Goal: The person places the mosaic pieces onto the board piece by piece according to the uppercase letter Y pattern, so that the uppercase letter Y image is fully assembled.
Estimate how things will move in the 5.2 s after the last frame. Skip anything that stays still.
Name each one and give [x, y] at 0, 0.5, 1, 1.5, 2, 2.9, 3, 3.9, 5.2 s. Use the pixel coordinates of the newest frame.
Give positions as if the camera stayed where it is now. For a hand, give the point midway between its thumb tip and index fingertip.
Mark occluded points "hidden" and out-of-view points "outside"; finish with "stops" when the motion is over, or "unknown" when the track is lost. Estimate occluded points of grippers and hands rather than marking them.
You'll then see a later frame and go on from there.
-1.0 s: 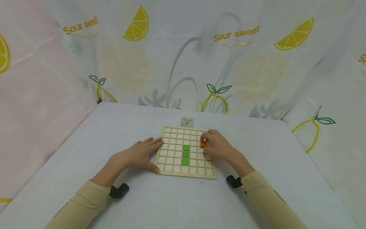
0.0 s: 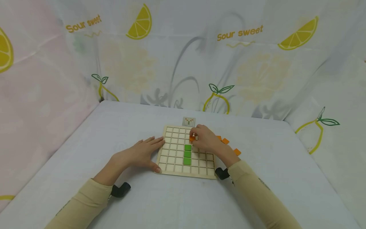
orange square tile: [192, 139] [183, 136] [180, 135] [180, 136] [178, 135] [175, 134] stops
right hand: [189, 140] [180, 137] [176, 137] [176, 138] [174, 137] [172, 136] [172, 136] [176, 138] [196, 137]

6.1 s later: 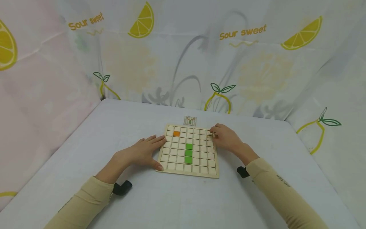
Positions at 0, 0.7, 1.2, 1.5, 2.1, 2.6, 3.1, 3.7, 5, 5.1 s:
orange square tile: hidden [219, 137] [218, 137] [218, 137] [213, 135] [209, 137] [204, 137] [197, 138] [186, 139] [186, 139]
right hand: [210, 135] [216, 138] [215, 139] [215, 138] [209, 136] [205, 137] [200, 138] [194, 139] [182, 141] [181, 141]

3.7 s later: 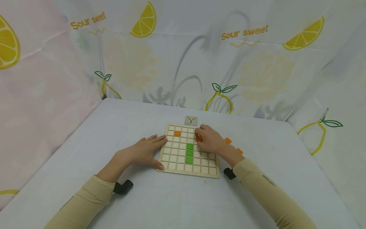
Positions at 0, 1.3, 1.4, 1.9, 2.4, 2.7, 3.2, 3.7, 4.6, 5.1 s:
orange square tile: [198, 137] [187, 139] [187, 139] [184, 139] stops
right hand: [195, 139] [183, 141] [182, 141] [180, 141] [180, 141] [180, 141] [180, 140] [182, 140] [188, 140] [201, 137]

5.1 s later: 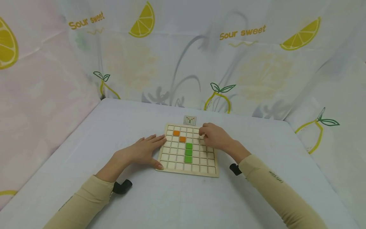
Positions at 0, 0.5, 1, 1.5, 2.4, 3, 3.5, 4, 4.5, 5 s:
orange square tile: hidden hidden hidden [226, 140] [224, 141] [222, 140] [220, 138] [213, 138] [208, 138] [201, 140]
right hand: [200, 137] [210, 137] [217, 140] [222, 141] [221, 142] [220, 141] [217, 139] [210, 139] [204, 139] [198, 141]

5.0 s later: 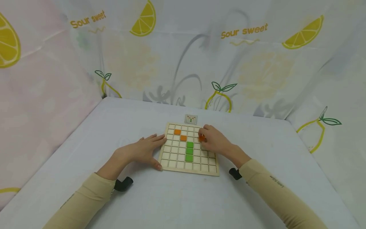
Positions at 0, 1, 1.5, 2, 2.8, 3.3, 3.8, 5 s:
right hand: [199, 140] [195, 141] [194, 141] [195, 140] [200, 142] [206, 143] [211, 143] [229, 148]

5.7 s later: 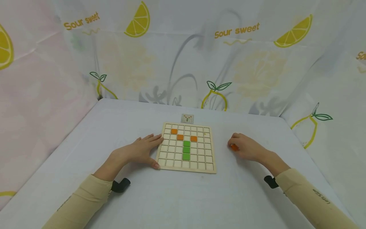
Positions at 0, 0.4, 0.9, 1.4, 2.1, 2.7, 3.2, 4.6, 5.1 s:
orange square tile: [234, 147] [234, 146] [234, 147] [232, 146] [225, 141] [218, 137] [212, 135] [200, 134] [200, 134]
right hand: [230, 148] [232, 148] [231, 150] [228, 148] [221, 142] [214, 139] [208, 136] [197, 135] [197, 135]

